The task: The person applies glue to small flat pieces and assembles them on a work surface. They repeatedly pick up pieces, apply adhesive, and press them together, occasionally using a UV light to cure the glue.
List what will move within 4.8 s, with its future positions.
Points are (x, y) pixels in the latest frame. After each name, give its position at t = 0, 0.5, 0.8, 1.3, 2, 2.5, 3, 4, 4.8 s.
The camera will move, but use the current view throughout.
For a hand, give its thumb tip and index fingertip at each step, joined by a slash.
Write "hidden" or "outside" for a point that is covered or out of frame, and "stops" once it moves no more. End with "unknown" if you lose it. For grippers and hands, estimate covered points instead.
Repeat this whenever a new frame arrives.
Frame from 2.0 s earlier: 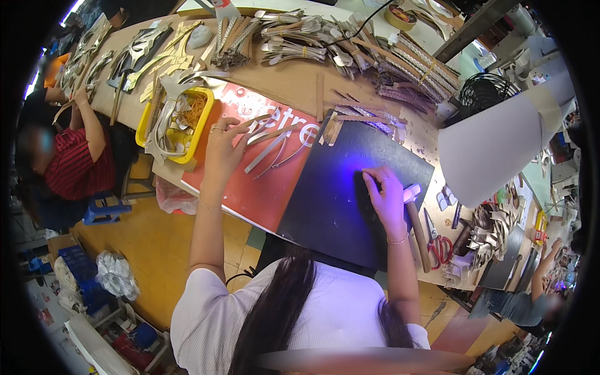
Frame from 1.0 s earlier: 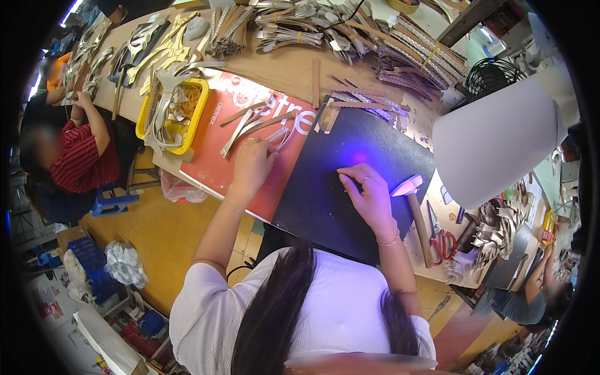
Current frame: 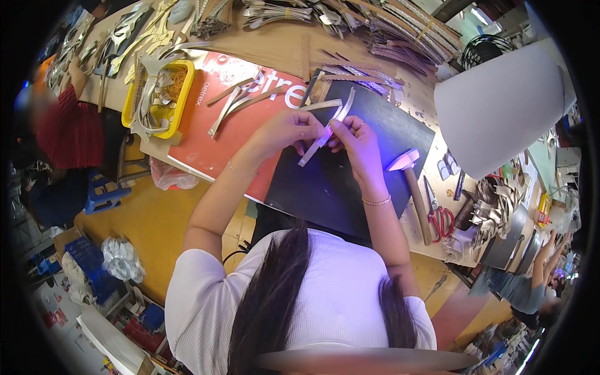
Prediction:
silver strip: (319, 105) (328, 104) (324, 104) (275, 97) (269, 110) stops
silver strip: (320, 139) (331, 134) (337, 136) (336, 151) (333, 140) (333, 135) (331, 136) (326, 132) (343, 109)
silver strip with tan back: (343, 112) (350, 115) (356, 119) (355, 124) (350, 123) (349, 124) (347, 127) (346, 119) (360, 121)
tan-backed strip: hidden hidden hidden hidden hidden hidden (427, 117) (370, 145) (355, 149)
left hand: (323, 131)/(320, 136) (318, 105)/(316, 98) (321, 115)/(316, 111) (277, 104)/(272, 99) (337, 141)/(334, 142) (337, 140)/(334, 138) (337, 139)/(336, 131) (333, 134)/(330, 129) (368, 137)/(369, 130)
right hand: (333, 120)/(333, 125) (339, 122)/(341, 129) (345, 126)/(346, 132) (342, 136)/(346, 138) (355, 130)/(354, 128) (428, 82)/(428, 92) (453, 115)/(450, 113) (378, 126)/(386, 113) (380, 129)/(377, 119)

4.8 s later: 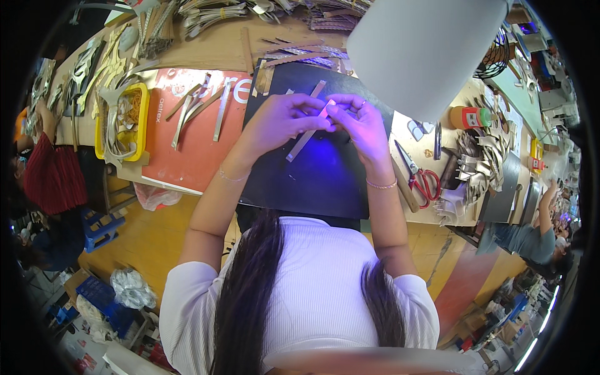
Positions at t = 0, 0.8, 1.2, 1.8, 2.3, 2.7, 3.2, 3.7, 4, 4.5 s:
silver strip: (289, 94) (289, 94) (265, 114) (291, 122) (320, 131) (332, 141) (340, 134) (344, 132) (345, 126) (348, 131)
tan-backed strip: (310, 131) (260, 93) (222, 114) hidden hidden hidden hidden hidden hidden hidden
glue bottle with red label and green cap: (468, 117) (471, 118) (472, 115) (453, 135) (412, 138) (414, 141) (415, 136) (420, 134) stops
left hand: (319, 115)/(321, 109) (270, 95)/(270, 87) (265, 111)/(257, 112) (155, 103)/(153, 97) (326, 135)/(327, 123) (337, 145)/(337, 136) (342, 139)/(343, 126) (348, 137)/(348, 126) stops
right hand: (331, 105)/(328, 96) (486, 141)/(476, 108) (482, 118)/(481, 106) (460, 139)/(448, 118) (423, 161)/(425, 121) (415, 158)/(417, 123) (405, 150)/(423, 118) (409, 143)/(430, 116) (425, 151)/(430, 119) (415, 145)/(437, 113)

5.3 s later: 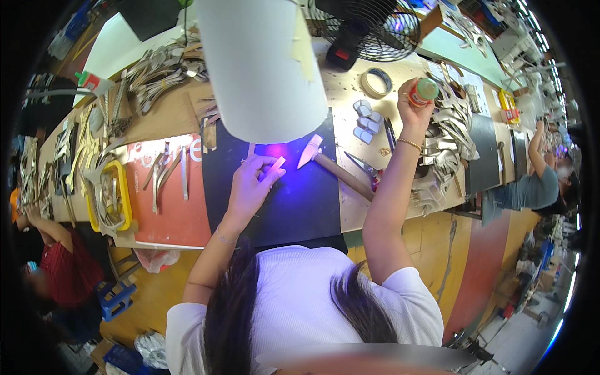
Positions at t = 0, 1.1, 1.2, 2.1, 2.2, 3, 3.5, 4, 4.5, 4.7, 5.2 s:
silver strip: (185, 174) (185, 174) (185, 174) (185, 174) (185, 174) (185, 174) (185, 174) (185, 174) (191, 186) (192, 177) (277, 211)
silver strip: (273, 169) (287, 170) (281, 174) (213, 199) (202, 195) (199, 201) stops
shiny silver strip: (155, 187) (155, 187) (155, 187) (155, 187) (155, 187) (155, 187) (156, 176) (143, 182) (177, 171) (177, 169) (245, 169)
left hand: (281, 171)/(278, 162) (283, 172)/(280, 161) (275, 175)/(277, 166) (154, 197)/(154, 196) (157, 197)/(157, 196) (159, 199)/(158, 197) (166, 183)/(161, 180) (152, 187)/(151, 186) (187, 175)/(181, 171) (188, 176)/(183, 173) (254, 173)/(246, 172)
right hand: (429, 90)/(418, 79) (290, 167)/(283, 164) (288, 165)/(279, 165) (219, 186)/(220, 173) (208, 187)/(209, 172) (203, 185)/(199, 174) (196, 166)/(195, 158) (194, 169)/(190, 167) (194, 163)/(188, 163) (210, 162)/(207, 157) (290, 205)/(288, 202)

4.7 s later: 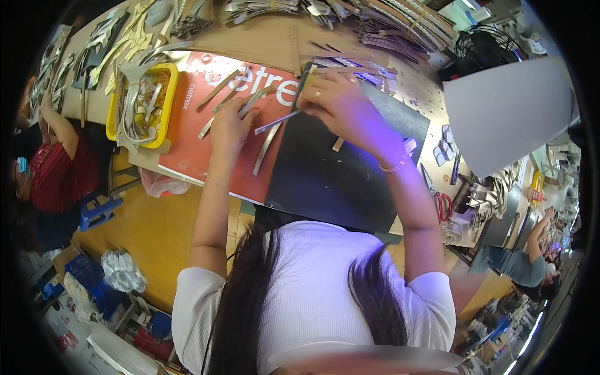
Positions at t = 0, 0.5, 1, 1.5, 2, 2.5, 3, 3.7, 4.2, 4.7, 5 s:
silver strip: (278, 121) (342, 190) (339, 188) (332, 184) (323, 180) (324, 167) (324, 167) (331, 164) (348, 132) (335, 138) (335, 137)
silver strip with tan back: (339, 142) (339, 142) (356, 118) (343, 132) (259, 143) stops
shiny silver strip: (251, 102) (337, 137) (350, 125) (335, 117) (246, 135) (336, 136) (340, 152) (339, 159) (358, 130) (344, 133) (344, 132)
left hand: (257, 114)/(251, 108) (338, 144)/(327, 138) (339, 132)/(329, 125) (333, 134)/(327, 134) (253, 146)/(247, 145) (327, 141)/(333, 127) (329, 156)/(331, 140) (330, 172)/(335, 159) (346, 142)/(358, 127) (348, 157)/(354, 133) (349, 155)/(358, 133)
right hand: (308, 114)/(307, 108) (357, 189)/(357, 185) (355, 184)/(354, 182) (352, 180)/(348, 179) (343, 176)/(338, 174) (385, 162)/(388, 147) (400, 160)/(404, 146) (345, 179)/(346, 165) (356, 155)/(364, 137) (360, 160)/(364, 144) (390, 160)/(396, 149)

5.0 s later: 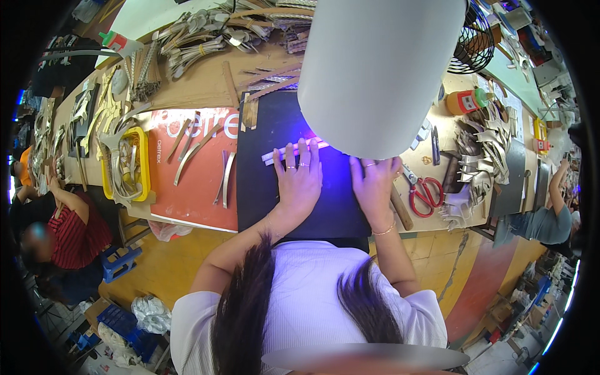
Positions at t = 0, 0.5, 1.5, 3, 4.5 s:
silver strip: (295, 153) (295, 152) (288, 164) (269, 167) (273, 165)
shiny silver strip: (293, 147) (293, 147) (286, 159) (269, 161) (272, 161)
right hand: (354, 160)/(357, 147) (369, 145)/(373, 129) (330, 174)/(334, 159) (409, 144)/(413, 136) (352, 122)/(350, 109)

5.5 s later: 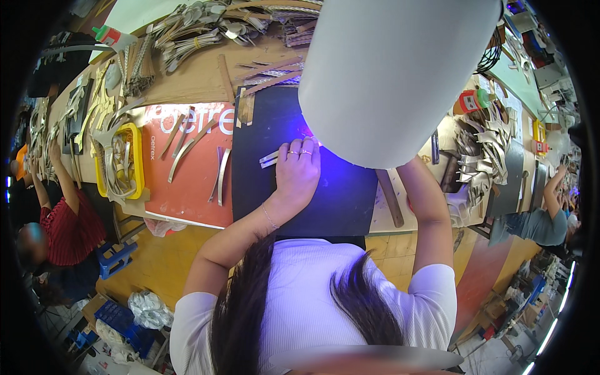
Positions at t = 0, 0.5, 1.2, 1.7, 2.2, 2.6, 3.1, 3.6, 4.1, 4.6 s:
small gray oval pads: hidden hidden hidden hidden (406, 135) (410, 108) (411, 108) (389, 133) (396, 136) (396, 137)

